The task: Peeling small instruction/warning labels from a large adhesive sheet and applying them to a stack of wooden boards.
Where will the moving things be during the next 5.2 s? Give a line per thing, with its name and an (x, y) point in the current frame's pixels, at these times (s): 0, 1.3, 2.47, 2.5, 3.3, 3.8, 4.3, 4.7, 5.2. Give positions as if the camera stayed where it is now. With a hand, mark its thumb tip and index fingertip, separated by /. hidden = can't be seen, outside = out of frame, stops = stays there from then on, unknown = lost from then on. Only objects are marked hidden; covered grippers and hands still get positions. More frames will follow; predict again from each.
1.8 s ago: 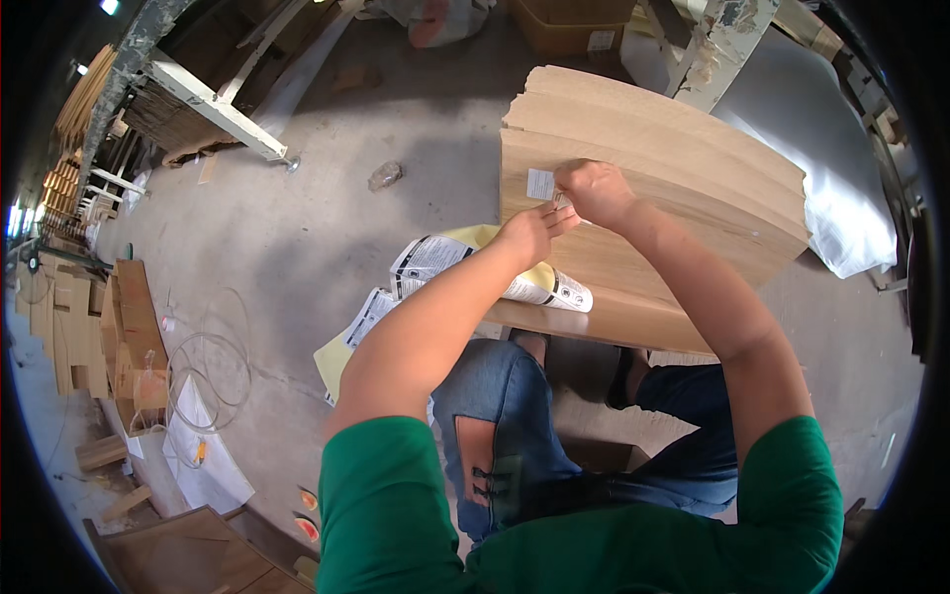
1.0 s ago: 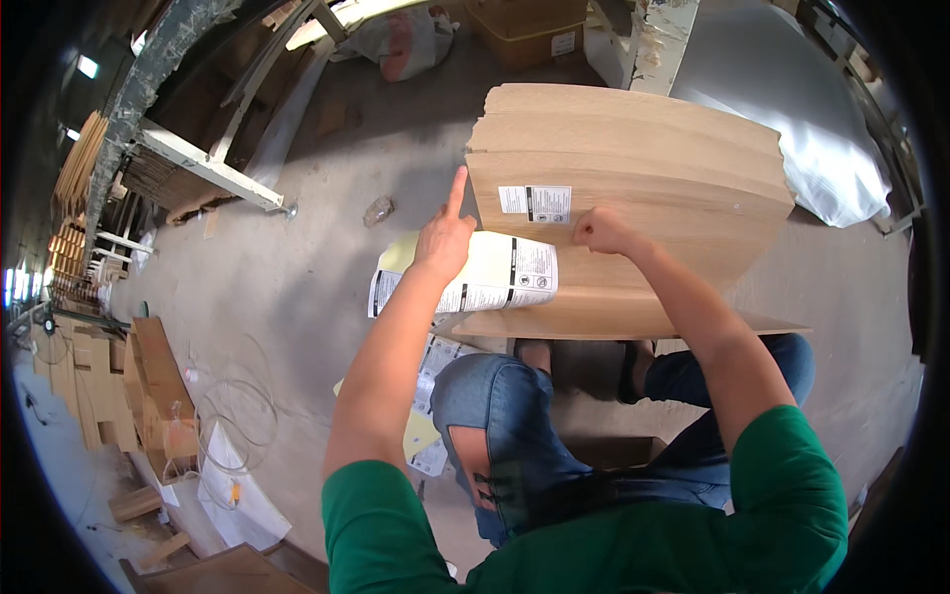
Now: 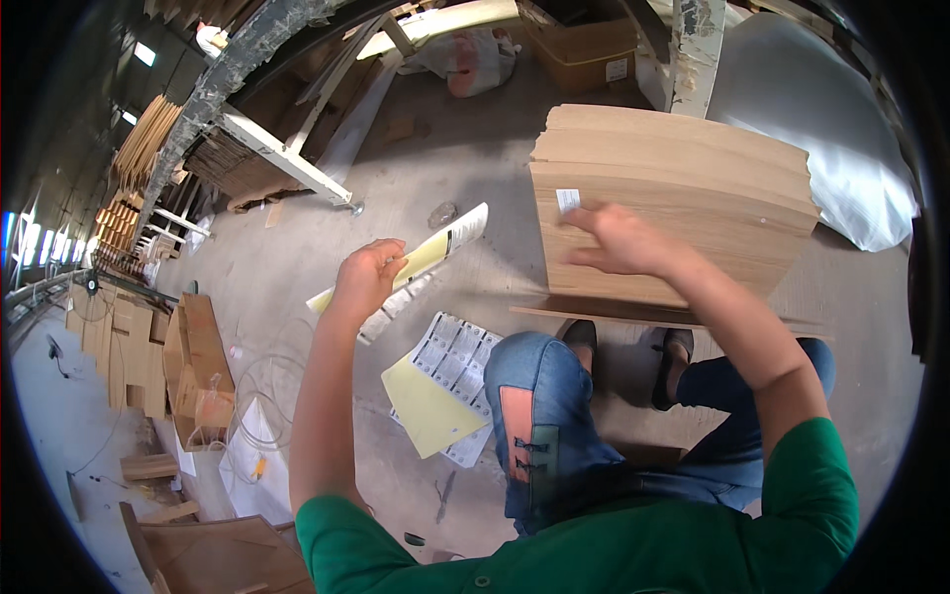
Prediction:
large yellow-backed label sheet: (416, 267) (498, 212) (496, 206) (493, 206) (509, 233) (522, 227) (536, 251) (538, 253) (456, 233)
printed warning label: hidden (537, 260) (508, 259) (508, 259) (597, 215) (603, 210) (606, 209) (606, 209) hidden
light wooden board: (675, 238) (675, 238) (675, 238) (675, 238) (675, 238) (675, 238) (675, 238) (672, 243) (650, 314)
left hand: (402, 263)/(398, 257) (508, 250)/(508, 248) (490, 235)/(485, 235) (484, 232)/(478, 231) (550, 265)/(559, 256) (563, 250)/(572, 241) (525, 227)/(531, 225) (523, 235)/(531, 237) (407, 244)/(404, 244)
right hand: (576, 260)/(567, 228) (545, 250)/(524, 235) (539, 281)/(529, 261) (539, 290)/(529, 270) (600, 206)/(591, 196) (588, 155)/(586, 147) (619, 244)/(624, 243) (637, 201)/(628, 180) (575, 292)/(587, 267)

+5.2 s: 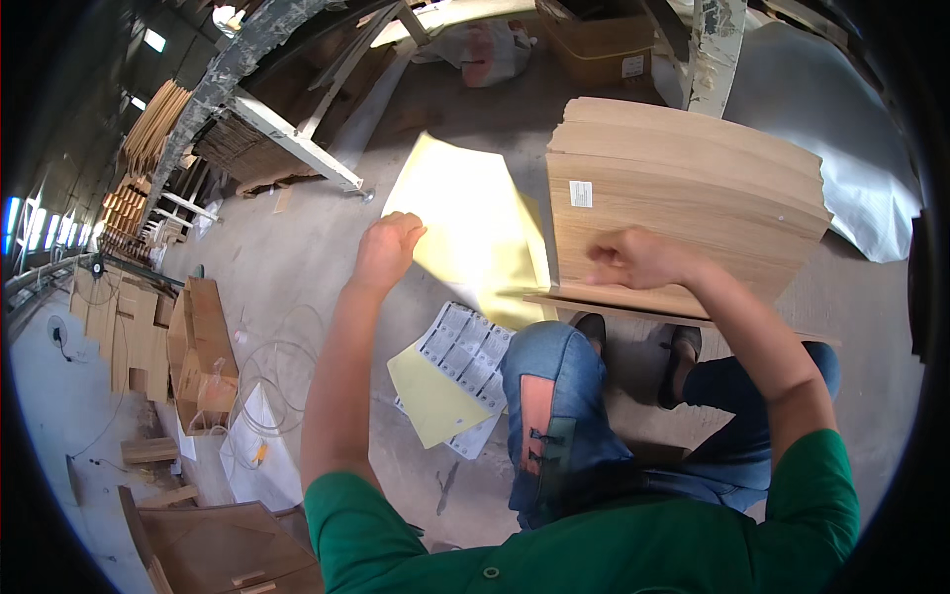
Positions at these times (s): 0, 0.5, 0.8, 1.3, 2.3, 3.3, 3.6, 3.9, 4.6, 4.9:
large yellow-backed label sheet: (468, 223) (424, 141) (454, 156) (468, 237) (395, 379) (399, 386) (425, 367) (449, 362) (465, 351) (416, 314)
printed warning label: hidden hidden hidden (309, 388) (309, 388) (309, 388) (309, 388) (379, 359) (396, 360) (505, 262)
left hand: (418, 233)/(415, 233) (363, 136)/(343, 149) (305, 272)/(296, 248) (276, 264)/(304, 216) (317, 384)/(306, 359) (326, 341)/(330, 342) (384, 343)/(377, 317) (399, 360)/(400, 315) (366, 297)/(418, 300) (322, 290)/(316, 269)
right hand: (588, 286)/(599, 261) (462, 184)/(460, 187) (385, 191)/(387, 189) (618, 70)/(612, 72) (484, 302)/(461, 260) (493, 307)/(502, 301) (418, 324)/(399, 310) (401, 343)/(389, 335) (430, 343)/(410, 336) (536, 230)/(532, 219)

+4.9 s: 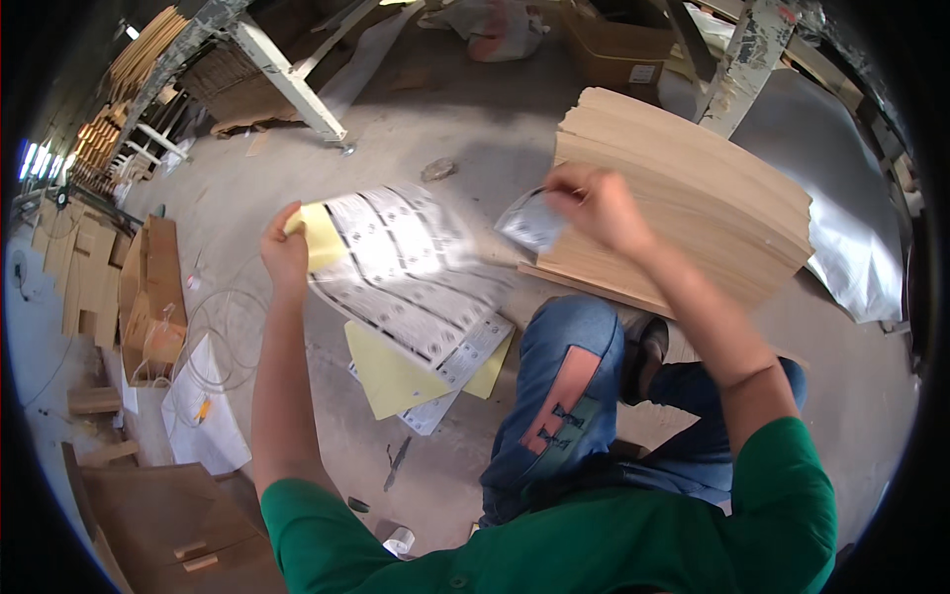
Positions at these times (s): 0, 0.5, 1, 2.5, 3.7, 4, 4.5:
large yellow-backed label sheet: (398, 270) (467, 205) (517, 193) (499, 198) (484, 271) (475, 274) (442, 223)
printed warning label: (531, 223) (607, 190) (606, 191) hidden hidden hidden hidden
printed warning label: (356, 226) hidden hidden hidden (497, 237) (490, 236) (580, 216)
light wooden board: (672, 226) (672, 226) (672, 226) (659, 299) (649, 307) stops
left hand: (302, 229)/(299, 205) (578, 222)/(533, 184) (595, 213)/(546, 188) (460, 188)/(448, 160) (457, 216)/(459, 226) (447, 209)/(448, 220) (403, 186)/(404, 186)
right hand: (553, 201)/(550, 189) (616, 187)/(609, 182) (612, 194)/(607, 185) (598, 275)/(606, 264) (502, 238)/(484, 214) (490, 238)/(479, 215) (581, 210)/(579, 192)

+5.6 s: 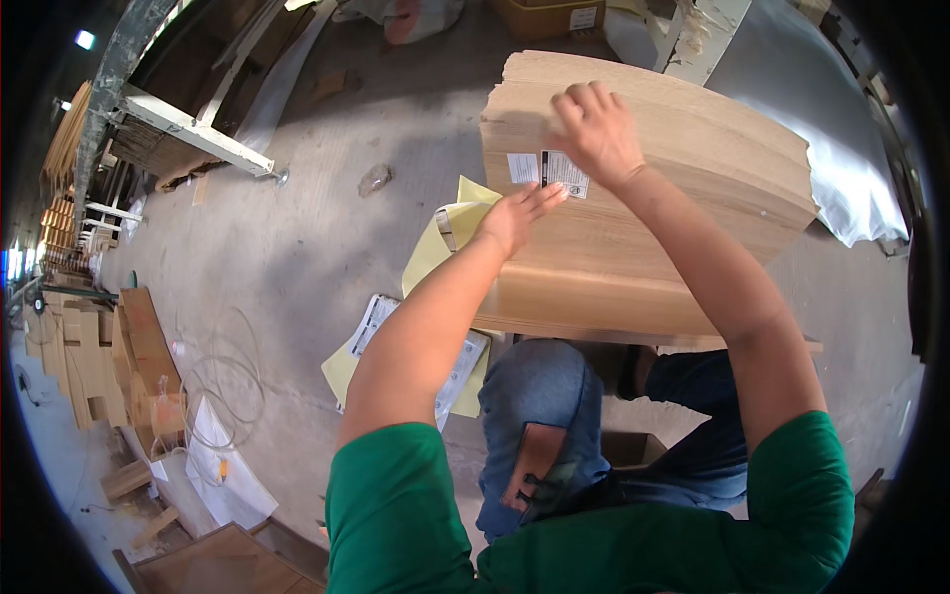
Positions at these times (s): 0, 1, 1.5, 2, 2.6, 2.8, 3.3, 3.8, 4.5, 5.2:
large yellow-backed label sheet: (450, 238) (380, 297) (369, 288) (343, 327) (368, 327) (383, 329) (397, 351) (352, 280) (448, 224) (424, 242)
printed warning label: (564, 174) (572, 198) (572, 198) hidden hidden hidden hidden hidden hidden hidden
printed warning label: hidden (382, 261) (382, 261) (399, 276) (422, 296) (416, 301) (424, 321) (447, 331) (550, 187) (566, 170)
light wooden board: (646, 220) (650, 220) (649, 237) (636, 317) stops
left hand: (520, 225)/(528, 211) (332, 280)/(329, 276) (322, 280)/(320, 277) (311, 308)/(306, 309) (373, 295)/(366, 275) (370, 282)/(370, 274) (373, 287)/(371, 285) (334, 246)/(326, 251) (509, 245)/(513, 237) (460, 248)/(461, 243)
right hand: (558, 131)/(552, 116) (633, 174)/(623, 155) (637, 189)/(627, 171) (420, 272)/(401, 229) (410, 282)/(408, 268) (418, 284)/(387, 270) (422, 309)/(406, 290) (460, 309)/(451, 298) (550, 186)/(546, 174) (533, 196)/(535, 193)

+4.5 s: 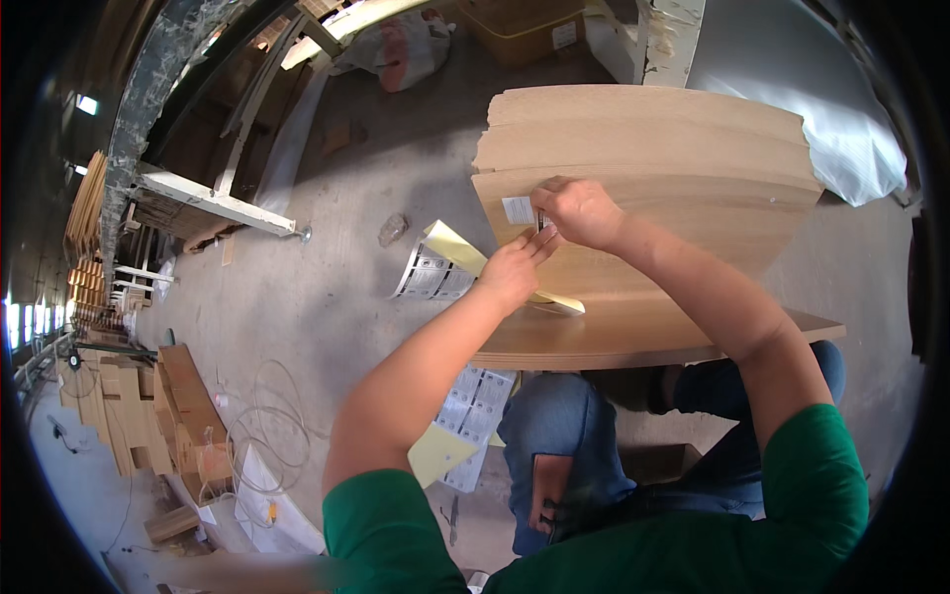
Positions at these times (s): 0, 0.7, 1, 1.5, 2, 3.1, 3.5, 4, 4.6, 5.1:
large yellow-backed label sheet: (460, 267) (442, 286) (415, 307) (368, 345) (377, 319) (402, 375) (404, 384) (427, 369) (466, 313) (413, 310)
printed warning label: (549, 220) (562, 201) (557, 213) (557, 213) (557, 213) hidden hidden hidden hidden hidden
printed warning label: hidden hidden hidden (404, 297) (404, 297) (483, 335) (487, 342) (504, 335) (524, 325) (532, 326)
light wooden board: (649, 235) (649, 235) (643, 234) (649, 225) (650, 243) (660, 326) stops
left hand: (521, 280)/(524, 271) (477, 288)/(478, 282) (379, 336)/(375, 333) (340, 349)/(337, 351) (346, 340)/(343, 343) (422, 347)/(414, 332) (435, 322)/(430, 324) (438, 312)/(438, 307) (435, 300)/(429, 304) (407, 286)/(392, 294)
right hand: (550, 218)/(544, 208) (536, 230)/(538, 227) (606, 171)/(600, 173) (653, 204)/(644, 169) (660, 207)/(651, 186) (460, 324)/(465, 312) (499, 331)/(465, 306) (498, 344)/(479, 321) (494, 408)/(490, 393) (532, 321)/(526, 303)

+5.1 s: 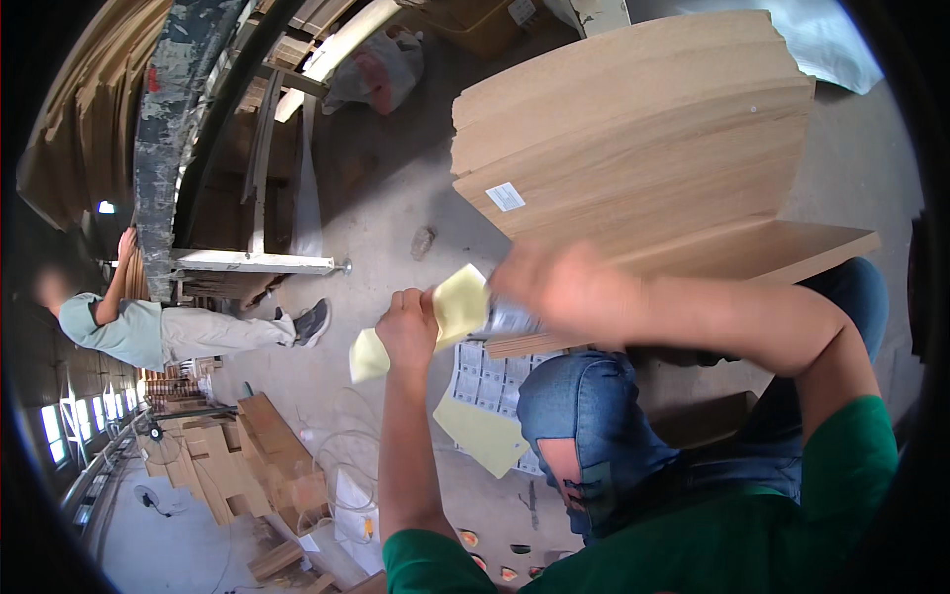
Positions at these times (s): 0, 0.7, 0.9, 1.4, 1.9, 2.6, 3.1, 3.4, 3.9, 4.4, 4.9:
large yellow-backed label sheet: (442, 315) (483, 224) (491, 220) (452, 242) (494, 336) (502, 314) (506, 311) (502, 318) (500, 319) (503, 321) (511, 333)
printed warning label: (509, 316) (528, 197) (523, 194) (551, 182) (539, 203) stops
left hand: (431, 294)/(420, 305) (536, 258)/(539, 247) (541, 246)/(549, 221) (517, 255)/(514, 247) (509, 276)/(512, 267) (514, 254)/(523, 250) (515, 250)/(524, 241) (509, 258)/(520, 252) stops
right hand: (527, 307)/(516, 292) (538, 195)/(529, 188) (543, 196)/(530, 189) (581, 188)/(590, 186) (656, 191)/(664, 191) (653, 191)/(676, 194) (669, 187)/(680, 170) (643, 175)/(677, 189) (643, 186)/(677, 194) (639, 203)/(672, 202) (640, 207)/(673, 202)

